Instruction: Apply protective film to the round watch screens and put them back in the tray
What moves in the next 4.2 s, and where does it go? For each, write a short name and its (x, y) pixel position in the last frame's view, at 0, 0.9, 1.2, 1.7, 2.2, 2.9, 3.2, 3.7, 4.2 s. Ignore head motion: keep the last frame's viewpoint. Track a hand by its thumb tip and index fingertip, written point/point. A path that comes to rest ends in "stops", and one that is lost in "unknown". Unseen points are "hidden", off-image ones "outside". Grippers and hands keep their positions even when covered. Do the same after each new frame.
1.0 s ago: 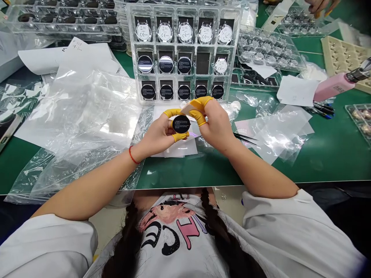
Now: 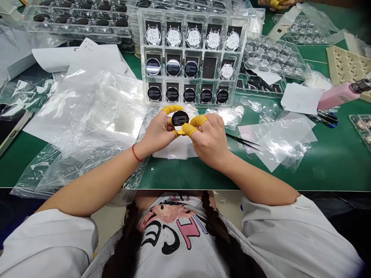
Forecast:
round black watch screen: (180, 119) (182, 121) (182, 121) (188, 129) (186, 125) (191, 122) (217, 60) (210, 70) (210, 70)
round black watch screen: (227, 71) (227, 71) (227, 71) (227, 71) (227, 71) (227, 71) (227, 70) (227, 69) (187, 126)
small scraper card with yellow edge: (180, 129) (184, 128) (183, 126) (191, 115) (206, 116) (207, 117) (207, 118) (207, 118) hidden
left hand: (188, 134)/(181, 111) (193, 135)/(186, 114) (192, 136)/(186, 116) (195, 141)/(190, 121) (193, 137)/(186, 116) (194, 136)/(188, 112) (191, 133)/(188, 113) (189, 132)/(189, 115) (196, 133)/(193, 115)
right hand: (190, 129)/(185, 137) (190, 130)/(185, 130) (189, 128)/(185, 128) (195, 119)/(189, 117) (210, 108)/(207, 108) (189, 112)/(188, 108) (213, 52)/(217, 52) (227, 74)/(223, 65) (194, 123)/(191, 122)

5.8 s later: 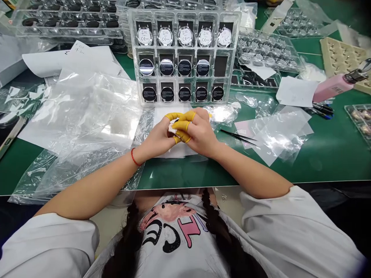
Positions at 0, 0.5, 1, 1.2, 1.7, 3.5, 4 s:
round black watch screen: (176, 124) (177, 122) (180, 123) (180, 123) (176, 119) (163, 107) (137, 93)
small white wiping cloth: (173, 127) (173, 126) (194, 109) (195, 109) (186, 119) hidden (222, 116)
left hand: (189, 140)/(184, 120) (185, 137)/(182, 118) (194, 136)/(182, 116) (193, 136)/(183, 116) (190, 131)/(177, 112) (182, 119)/(165, 92) (153, 93)/(142, 83)
right hand: (176, 129)/(172, 129) (177, 128)/(173, 126) (194, 111)/(192, 109) (195, 111)/(193, 110) (189, 122)/(184, 121) (194, 118)/(196, 99) (207, 146)/(206, 150)

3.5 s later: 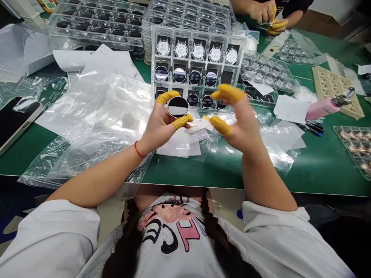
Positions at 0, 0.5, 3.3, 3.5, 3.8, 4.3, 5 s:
round black watch screen: (178, 107) (156, 94) (52, 111) (42, 115) (43, 116) (37, 131) (23, 201)
clear sheet of printed protective films: hidden hidden hidden hidden (96, 179) (117, 162) (119, 226)
left hand: (194, 119)/(179, 94) (170, 95)/(159, 85) (80, 124)/(35, 98) (72, 125)/(31, 103) (74, 130)/(34, 100) (66, 144)/(27, 116) (53, 200)/(28, 187)
right hand: (204, 120)/(206, 103) (215, 143)/(214, 146) unknown

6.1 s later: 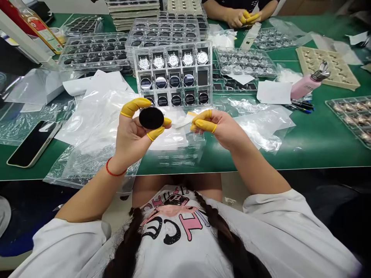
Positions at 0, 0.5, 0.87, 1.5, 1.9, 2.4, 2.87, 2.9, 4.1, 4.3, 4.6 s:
round black watch screen: (151, 118) (164, 81) (139, 80) (160, 113) (161, 111) (161, 112) (175, 125) stops
clear sheet of printed protective films: (179, 148) (176, 153) (174, 157) (171, 163) stops
round protective film with white text: hidden hidden (191, 81) (185, 109) (182, 113) (177, 117) (174, 124) stops
left hand: (165, 131)/(147, 105) (181, 96)/(167, 66) (156, 99)/(136, 70) (171, 121)/(158, 105) (170, 119)/(162, 106) (170, 119)/(162, 107) (181, 136)/(178, 118) stops
right hand: (193, 120)/(193, 120) (165, 110)/(171, 78) (192, 97)/(191, 87) (182, 114)/(184, 102) (180, 120)/(180, 112) (179, 118)/(183, 118) (176, 114)/(181, 120) (177, 114)/(182, 120) (174, 118)/(180, 123) stops

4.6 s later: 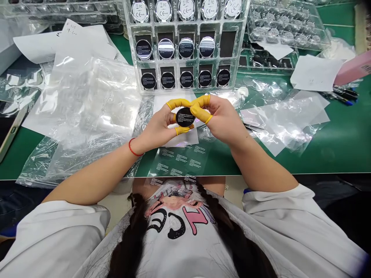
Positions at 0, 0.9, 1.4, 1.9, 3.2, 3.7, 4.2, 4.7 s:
round black watch screen: (185, 117) (184, 117) (180, 112) (177, 112) (180, 114) (168, 103) (202, 60) (226, 37)
small scraper card with yellow edge: hidden hidden (206, 104) (201, 105) (190, 104) (198, 94) (201, 104) (201, 104)
round protective film with white text: (185, 117) (185, 117) (180, 112) (177, 112) (180, 114) (168, 103) (202, 60) (226, 37)
left hand: (194, 132)/(189, 106) (194, 133)/(190, 106) (190, 125)/(183, 102) (189, 125)/(182, 100) (191, 126)/(186, 104) (184, 118)/(176, 94) (181, 118)/(175, 93) (180, 116)/(179, 99)
right hand: (188, 109)/(191, 111) (186, 108)/(190, 111) (203, 102)/(208, 97) (208, 109)/(206, 103) (193, 107)/(185, 103) (199, 97)/(196, 92) (203, 65)/(204, 52) (220, 42)/(228, 33)

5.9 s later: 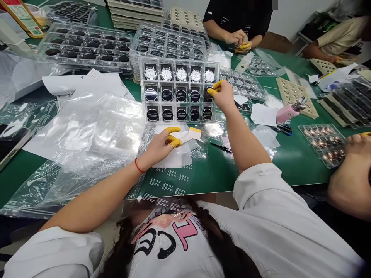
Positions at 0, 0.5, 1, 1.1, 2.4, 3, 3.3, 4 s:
round black watch screen: (209, 76) (210, 74) (176, 137) (177, 138) (178, 139) (179, 141) (170, 127) (164, 125)
small white wiping cloth: (213, 130) (213, 130) (213, 130) (213, 130) (177, 146) (180, 129) hidden hidden
left hand: (179, 141)/(180, 131) (179, 140)/(179, 130) (179, 135)/(179, 136) (179, 134)/(179, 132) (186, 152)/(182, 134) (187, 151)/(182, 135) (181, 137)/(169, 117) (173, 130)/(168, 126)
right hand: (210, 92)/(212, 88) (209, 80)/(212, 72) (176, 140)/(176, 137) (178, 139)/(179, 133) (180, 140)/(180, 141) (180, 131)/(178, 130) (203, 118)/(199, 117) (196, 128)/(198, 127)

